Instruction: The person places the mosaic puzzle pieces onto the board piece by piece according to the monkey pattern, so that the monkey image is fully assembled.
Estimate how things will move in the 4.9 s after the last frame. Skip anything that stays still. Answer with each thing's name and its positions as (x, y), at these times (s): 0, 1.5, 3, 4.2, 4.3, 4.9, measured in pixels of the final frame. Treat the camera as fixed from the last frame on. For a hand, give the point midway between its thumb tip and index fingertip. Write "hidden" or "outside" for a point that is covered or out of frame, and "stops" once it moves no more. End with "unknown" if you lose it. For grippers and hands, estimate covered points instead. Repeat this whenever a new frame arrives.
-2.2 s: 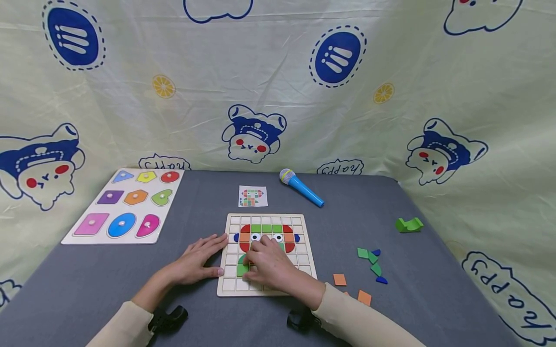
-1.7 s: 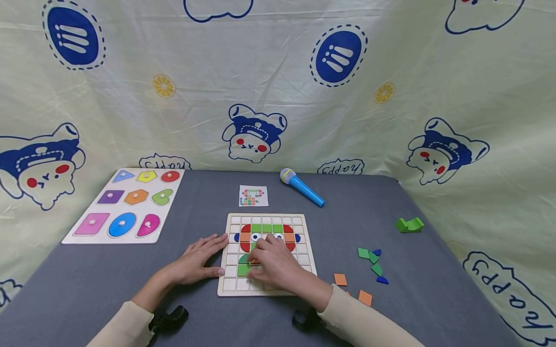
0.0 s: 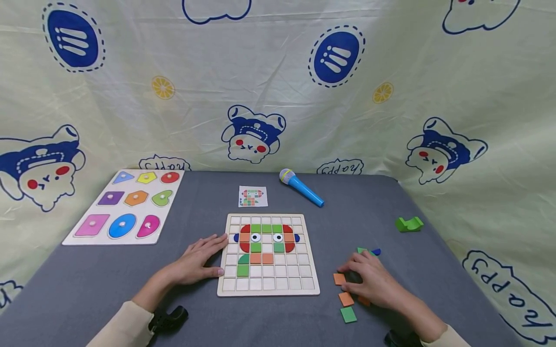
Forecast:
orange square tile: (340, 279) (296, 269) (256, 269) stops
right hand: (348, 278) (308, 268) (269, 267) (309, 261) (319, 261) (359, 284)

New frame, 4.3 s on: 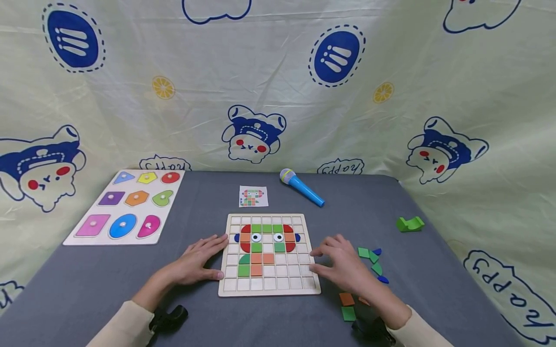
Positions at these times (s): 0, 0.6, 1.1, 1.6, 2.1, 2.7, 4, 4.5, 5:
green square tile: (363, 253) (363, 253) (363, 253) (363, 253) (363, 253) (363, 253) (363, 252) (334, 251) (279, 265)
right hand: (319, 261) (360, 284) (369, 294) (372, 297) (370, 293) (374, 260) (373, 252) (346, 251) (293, 265)

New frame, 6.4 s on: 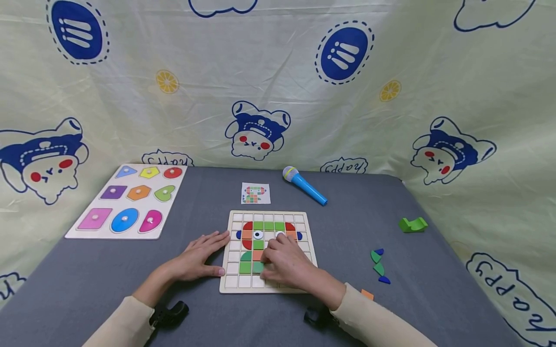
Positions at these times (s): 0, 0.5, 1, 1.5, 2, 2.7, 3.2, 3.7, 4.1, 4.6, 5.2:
right hand: (272, 266) (273, 266) (274, 266) (278, 266) (283, 265) (273, 266) (277, 266) (282, 263) (303, 258) (357, 259) (386, 268)

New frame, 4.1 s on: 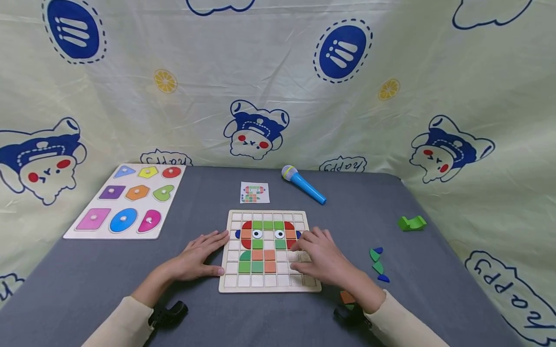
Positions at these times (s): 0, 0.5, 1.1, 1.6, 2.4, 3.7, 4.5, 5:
green quarter-circle tile: (378, 267) (378, 267) (378, 267) (377, 267) (350, 261) (283, 266) stops
right hand: (302, 257) (356, 258) (384, 267) (383, 268) (356, 261) (289, 266) (288, 267) (307, 260)

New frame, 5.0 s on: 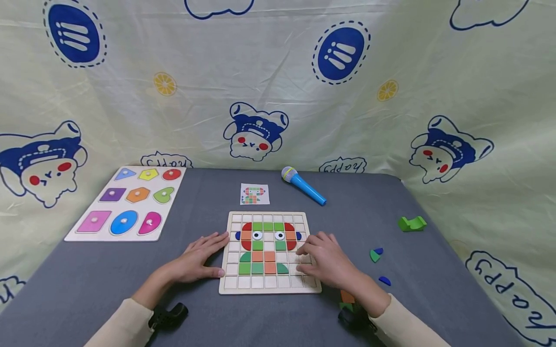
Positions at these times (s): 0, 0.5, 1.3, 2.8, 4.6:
orange square tile: (347, 296) (347, 296) (347, 296) (275, 282) (244, 281)
right hand: (307, 261) (344, 277) (357, 298) (288, 281) (258, 280)

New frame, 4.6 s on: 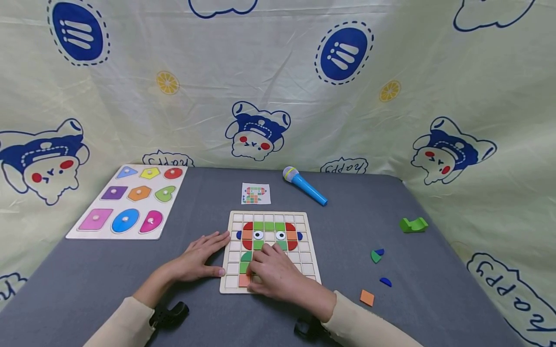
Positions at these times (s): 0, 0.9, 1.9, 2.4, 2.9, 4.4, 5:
green square tile: hidden hidden (347, 310) (349, 312) (348, 311) (261, 280) (257, 280)
right hand: (259, 279) (281, 268) (352, 303) (357, 313) (357, 312) (273, 280) (270, 279)

